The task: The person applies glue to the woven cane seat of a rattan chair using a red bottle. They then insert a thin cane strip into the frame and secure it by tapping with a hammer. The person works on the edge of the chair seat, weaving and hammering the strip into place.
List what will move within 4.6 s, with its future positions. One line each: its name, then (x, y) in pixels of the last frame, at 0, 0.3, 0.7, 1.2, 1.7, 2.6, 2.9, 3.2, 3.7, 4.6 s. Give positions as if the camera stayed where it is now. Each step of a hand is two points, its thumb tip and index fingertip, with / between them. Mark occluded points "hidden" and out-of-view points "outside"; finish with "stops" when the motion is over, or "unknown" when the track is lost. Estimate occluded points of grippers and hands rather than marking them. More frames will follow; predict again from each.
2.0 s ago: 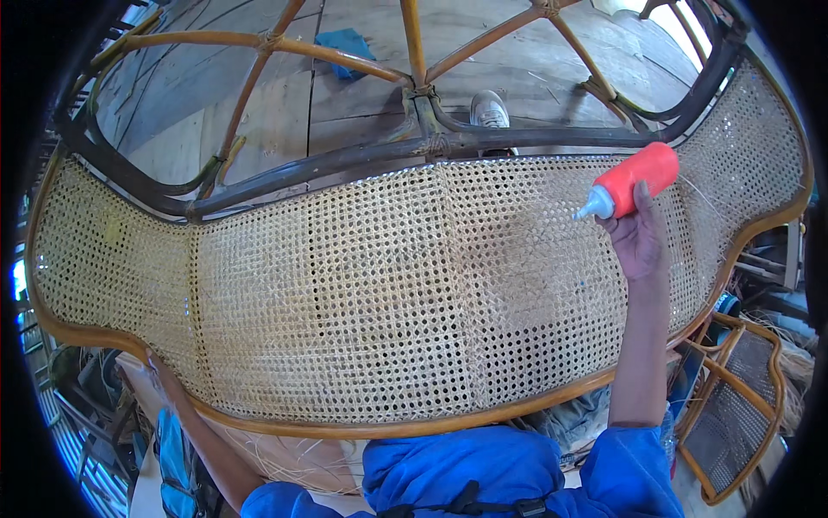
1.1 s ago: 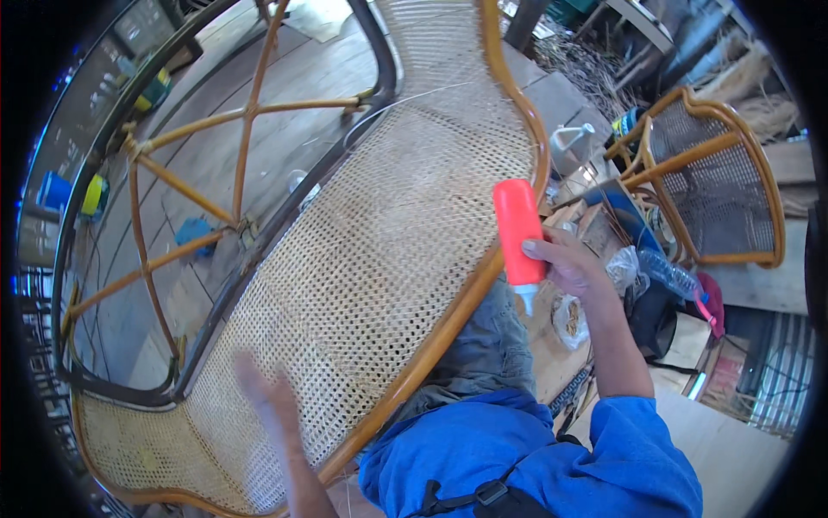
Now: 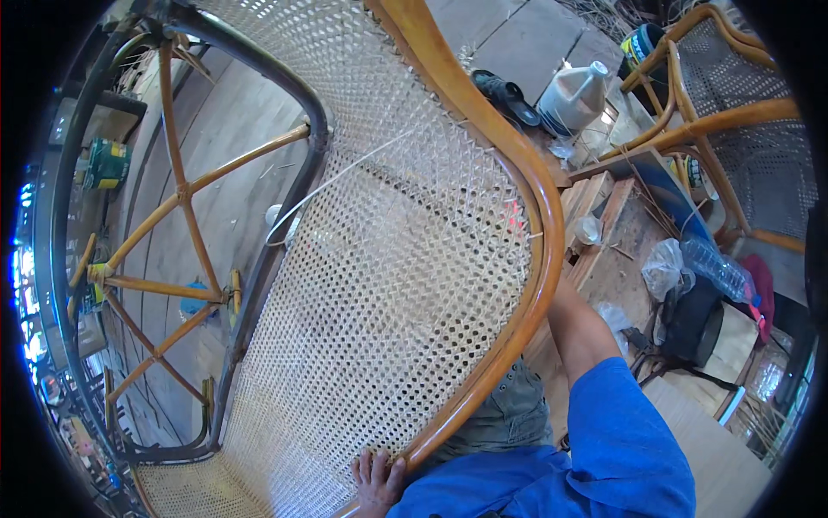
red glue bottle: (515, 216) (553, 167) (519, 202) (503, 236) hidden hidden hidden hidden (506, 239) (506, 239)
left hand: (398, 469)/(398, 460) (402, 468)/(381, 452) (413, 470)/(385, 451) (428, 471)/(405, 444) (409, 464)/(392, 443) (572, 483)/(587, 468) outside outside (555, 395)/(550, 380) (546, 402)/(547, 390)
right hand: (509, 244)/(509, 249) (552, 178)/(560, 180) (507, 193)/(506, 199) (539, 228)/(533, 231) (566, 307)/(560, 309) (592, 335)/(592, 331) (600, 333)/(597, 329) (611, 336)/(608, 330) (566, 381)/(568, 365) (599, 411)/(609, 402)

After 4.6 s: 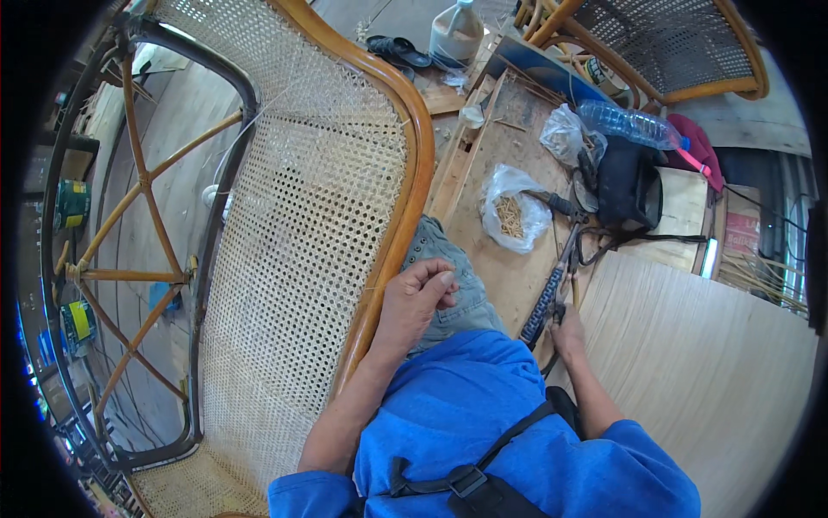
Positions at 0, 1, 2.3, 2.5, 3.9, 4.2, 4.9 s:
thin cane strip: (246, 127) (246, 127) (246, 127) (246, 127) (210, 244) (205, 277) (210, 295)
black-handled cutters: (555, 313) (493, 286) (518, 293) hidden hidden hidden hidden
left hand: (448, 276)/(451, 268) (466, 278)/(468, 276) (457, 278)/(457, 269) (465, 306)/(464, 286) (218, 217)/(228, 222) stops
right hand: (556, 320)/(566, 309) (484, 294)/(491, 293) (508, 290)/(525, 280) (491, 305)/(481, 295) (280, 172)/(275, 168) (257, 164)/(256, 161) (247, 176)/(243, 174)

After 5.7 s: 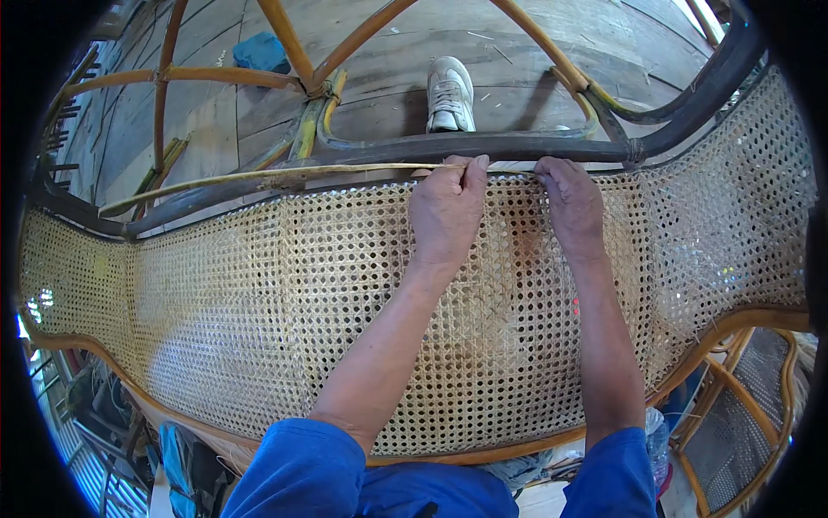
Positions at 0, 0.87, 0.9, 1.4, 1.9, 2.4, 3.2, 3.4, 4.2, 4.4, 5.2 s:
thin cane strip: (323, 168) (416, 228) (416, 239) (390, 247) (305, 188) (312, 222) (309, 217) (305, 206) (303, 176) (306, 188) (304, 184)
left hand: (481, 162)/(478, 171) (503, 177)/(496, 179) (505, 179)/(498, 180) (508, 182)/(502, 185) (490, 172)/(487, 184) (500, 179)/(493, 188) (504, 180)/(498, 186) (501, 178)/(496, 186) (498, 174)/(494, 184) (504, 176)/(499, 184) (507, 178)/(502, 184)

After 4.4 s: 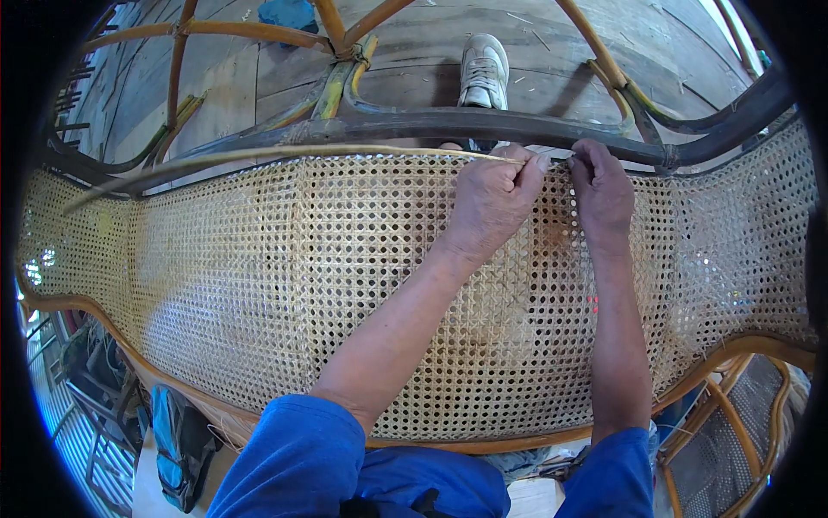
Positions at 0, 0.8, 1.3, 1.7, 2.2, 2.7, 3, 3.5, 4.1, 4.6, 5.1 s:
thin cane strip: (330, 149) (329, 144) (329, 127) (331, 127) (333, 142) (332, 139) (327, 132) (319, 127) (390, 91) (499, 176) (642, 352)
left hand: (542, 161)/(534, 169) (545, 164)/(537, 169) (540, 161)/(535, 170) (542, 163)/(536, 172) (545, 167)/(539, 172) (544, 165)/(537, 171) (541, 163)/(533, 169) (527, 151)/(519, 164) (517, 147)/(498, 165) unknown
right hand: (577, 163)/(578, 147) (575, 165)/(574, 152) (577, 160)/(581, 148) (575, 161)/(577, 145) (574, 166)/(570, 151) (576, 170)/(570, 157) (576, 169)/(571, 158) (574, 165)/(573, 157) (683, 331)/(677, 327) (550, 442)/(545, 436) (522, 453)/(523, 451)

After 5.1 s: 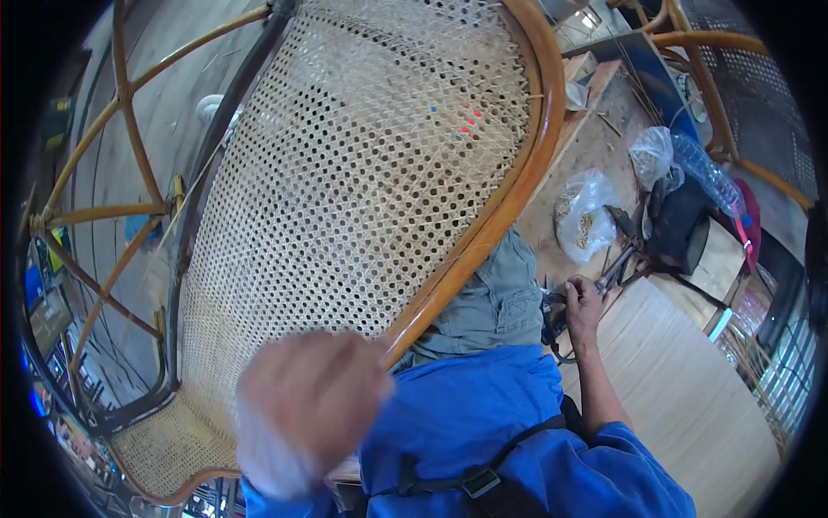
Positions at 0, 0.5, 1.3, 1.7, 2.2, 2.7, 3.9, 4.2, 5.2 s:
thin cane strip: (197, 181) (234, 210) (266, 233) (225, 222) (188, 212) (190, 207) hidden hidden (240, 142)
black-handled hammer: (609, 276) (589, 294) (603, 273) (361, 59) (311, 95) (296, 86) (353, 72) (363, 81) (347, 91)
left hand: (372, 384)/(368, 357) (357, 252)/(346, 223) (268, 148)/(256, 130) (229, 156)/(228, 132) (232, 145)/(247, 112) (232, 142)/(247, 121) (251, 116)/(252, 108) (251, 110)/(250, 107) (184, 126)/(176, 129)
right hand: (570, 284)/(571, 281) (584, 293)/(587, 294) (602, 246)/(604, 240) (364, 103)/(370, 81) (308, 102)/(317, 100) (288, 98)/(316, 87) (349, 81)/(374, 91) (362, 88)/(387, 96) (350, 103)/(373, 96)

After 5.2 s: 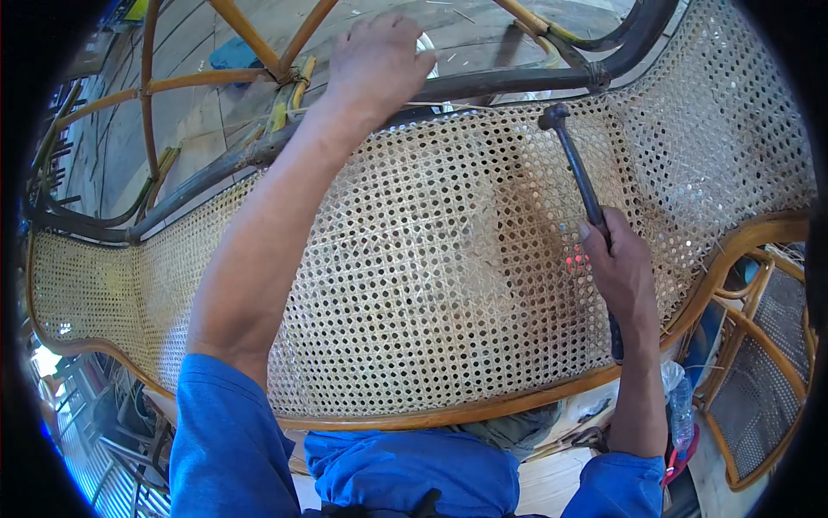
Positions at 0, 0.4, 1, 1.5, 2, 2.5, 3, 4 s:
thin cane strip: (420, 105) (340, 83) stops
black-handled hammer: (595, 218) (562, 182) (603, 231) (468, 378) (450, 361) (468, 361) (483, 335) (479, 432)
left hand: (428, 47)/(410, 36) (483, 229)/(479, 183) (480, 224)/(476, 179) (473, 303)/(471, 267) (426, 290)/(427, 264) (416, 357)/(446, 336) (440, 344)/(456, 328) (540, 428)/(544, 413)
right hand: (586, 225)/(594, 231) (553, 183)/(568, 195) (596, 243)/(602, 243) (480, 418)/(494, 392) (603, 405)/(603, 401) (591, 393)/(592, 387) (601, 395)/(604, 389) (596, 412)/(601, 404)

